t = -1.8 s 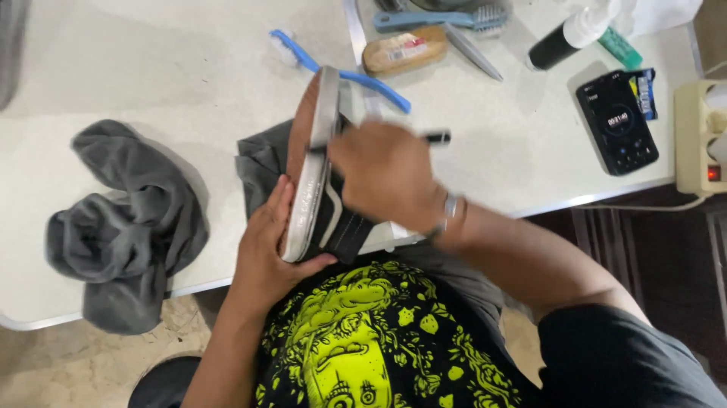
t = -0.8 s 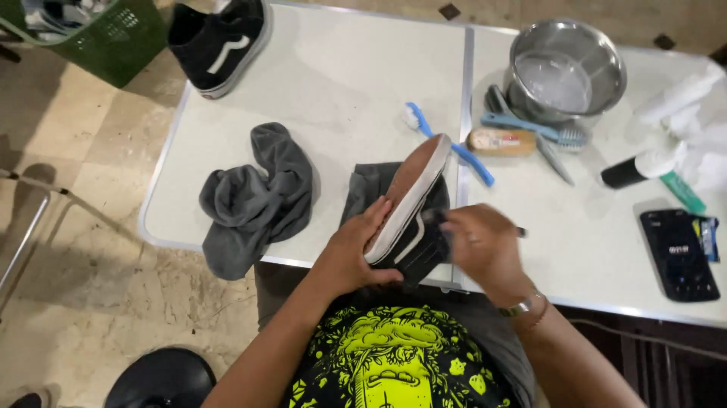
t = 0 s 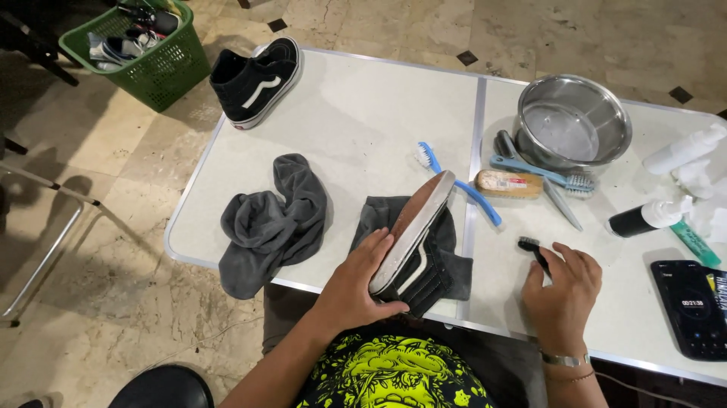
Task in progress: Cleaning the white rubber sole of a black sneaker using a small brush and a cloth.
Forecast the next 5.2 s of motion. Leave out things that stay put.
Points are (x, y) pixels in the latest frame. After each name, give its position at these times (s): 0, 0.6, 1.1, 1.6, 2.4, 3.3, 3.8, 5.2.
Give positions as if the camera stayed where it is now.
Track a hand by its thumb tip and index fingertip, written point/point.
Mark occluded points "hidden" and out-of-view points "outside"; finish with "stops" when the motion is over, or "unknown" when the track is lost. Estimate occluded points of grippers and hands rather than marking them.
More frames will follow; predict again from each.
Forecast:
black high-top sneaker with white sole: (416, 245) (415, 240) (415, 240) (415, 240) (418, 236) (389, 227) (372, 245) (379, 239)
small dark grey folded cloth: (398, 236) (398, 236) (398, 236) (398, 236) (398, 236) (439, 253) (449, 266) (417, 229)
left hand: (406, 308)/(391, 236) (397, 292)/(399, 303) (387, 271)/(386, 287) (391, 277)/(400, 286) (397, 295)/(371, 259) (369, 253)/(351, 238) (356, 275)/(343, 250) (391, 304)/(353, 243)
right hand: (539, 262)/(542, 251) (453, 309)/(453, 300) (448, 310)/(444, 301) (444, 315)/(449, 302) (485, 284)/(495, 256) (471, 290)/(490, 292) (479, 277)/(480, 260) (381, 265)/(373, 243)

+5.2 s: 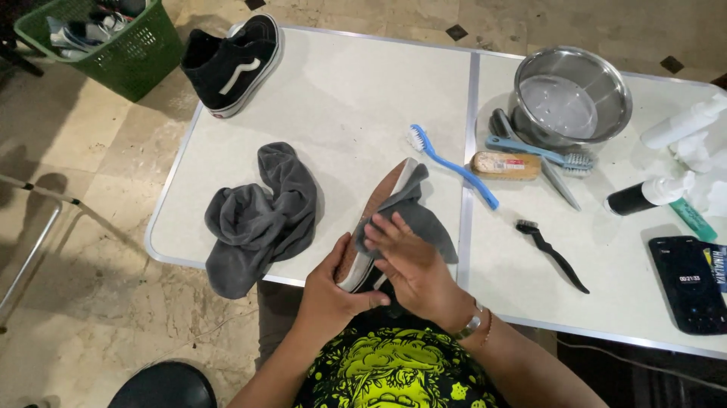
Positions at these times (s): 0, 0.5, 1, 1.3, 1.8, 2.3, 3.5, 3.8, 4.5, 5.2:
black high-top sneaker with white sole: (373, 232) (377, 223) (385, 220) (384, 220) (378, 233) (388, 242) (375, 250) (373, 241) (367, 229) (364, 222)
small dark grey folded cloth: (411, 221) (402, 241) (409, 238) (416, 228) (416, 220) (411, 189) (416, 204) (419, 221) (450, 263) (427, 264)
left hand: (387, 299)/(345, 236) (361, 273)/(346, 235) (387, 297)/(360, 232) (383, 290)/(368, 253) (384, 295)/(362, 237) (381, 298)/(358, 236) (386, 297)/(356, 238) (382, 299)/(358, 237) (357, 259)/(344, 226) (444, 285)/(445, 242)
right hand: (375, 260)/(366, 238) (357, 316)/(339, 296) (341, 302)/(339, 254) (357, 269)/(346, 252) (364, 232)/(355, 216) (407, 157)/(399, 152) (380, 239)/(369, 214) (375, 278)/(361, 249) (498, 253)/(473, 254) (439, 299)/(438, 276)

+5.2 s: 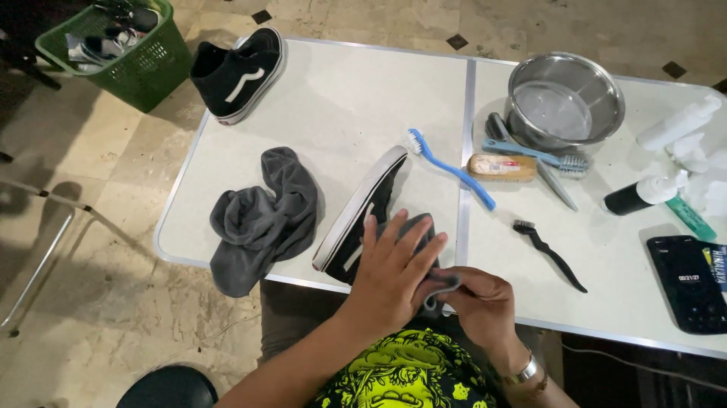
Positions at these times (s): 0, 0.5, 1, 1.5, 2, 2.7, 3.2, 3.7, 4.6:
small dark grey folded cloth: (423, 255) (417, 253) (469, 333) (476, 307) (465, 291) (468, 300) (479, 327) (476, 314) (455, 231)
left hand: (441, 278)/(441, 235) (438, 298)/(452, 272) (416, 317)/(454, 294) (414, 286)/(442, 309) (472, 325)/(464, 280) (455, 315)/(454, 304) (427, 322)/(441, 312) (420, 319)/(427, 308) (353, 263)/(317, 220)
right hand: (437, 293)/(436, 271) (441, 301)/(438, 294) (504, 343)/(492, 328) (517, 310)/(507, 305) (492, 305)/(470, 293) (489, 297)/(483, 286) (523, 333)/(536, 335) (515, 321)/(536, 328) (430, 275)/(432, 238)

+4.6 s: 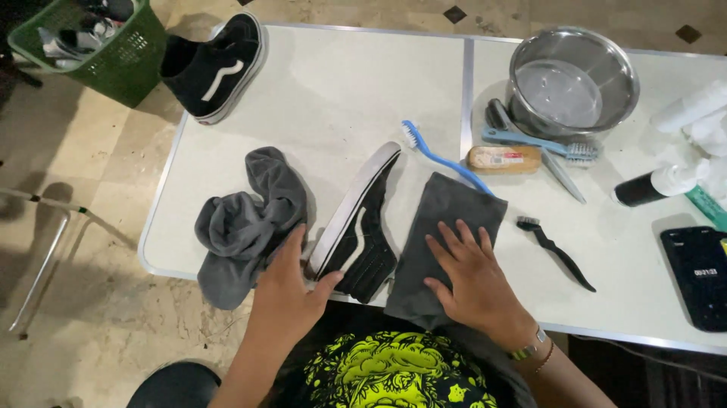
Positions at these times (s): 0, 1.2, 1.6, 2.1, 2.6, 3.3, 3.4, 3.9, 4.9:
black high-top sneaker with white sole: (358, 227) (426, 246) (419, 243) (425, 242) (428, 241) (425, 238) (425, 235) (425, 233) (429, 240)
small black brush: (557, 250) (557, 250) (544, 243) (533, 228) (524, 179) (492, 187) (454, 224) (445, 234) (478, 248)
left hand: (341, 275)/(303, 228) (402, 284)/(385, 253) (395, 285)/(382, 252) (403, 292)/(388, 241) (403, 290)/(393, 241) stops
right hand: (425, 281)/(426, 241) (500, 230)/(507, 208) (538, 247)/(547, 233) (529, 226)/(522, 216) (497, 180)/(496, 181) (467, 207)/(479, 216) (462, 207)/(472, 220) (434, 252)/(436, 258) (431, 254)/(426, 261)

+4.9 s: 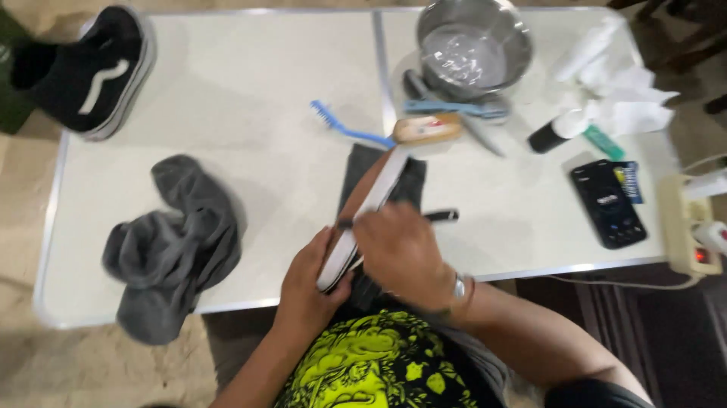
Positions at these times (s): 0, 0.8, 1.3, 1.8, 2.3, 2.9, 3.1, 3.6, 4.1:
black high-top sneaker with white sole: (363, 221) (351, 220) (346, 224) (356, 228) (363, 230) stops
small black brush: (398, 220) (387, 236) (392, 230) (415, 166) (435, 149) (439, 133) (440, 124) (431, 155) (444, 142)
right hand: (363, 235)/(361, 243) (347, 232)/(367, 238) (365, 229)/(373, 236) (384, 178)/(384, 198) (404, 159)/(400, 150) (396, 150)/(400, 153) (397, 143)/(401, 154) (399, 161)/(401, 175) (418, 144)/(418, 166)

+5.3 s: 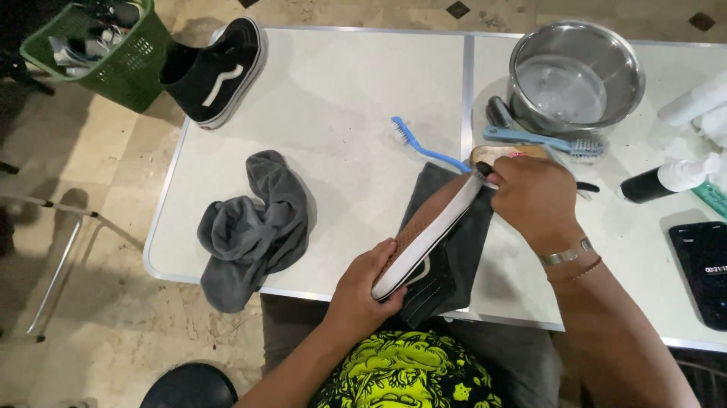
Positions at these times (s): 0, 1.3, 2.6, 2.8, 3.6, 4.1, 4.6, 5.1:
small black brush: (537, 178) (536, 186) (529, 194) (532, 191) (535, 178) (523, 189) (528, 165) (532, 162)
right hand: (503, 173)/(512, 195) (498, 176)/(510, 199) (491, 183)/(501, 205) (497, 177)/(505, 201) (494, 171)/(498, 188) (500, 180)/(487, 192) (494, 167)/(494, 183) (497, 168)/(505, 188)

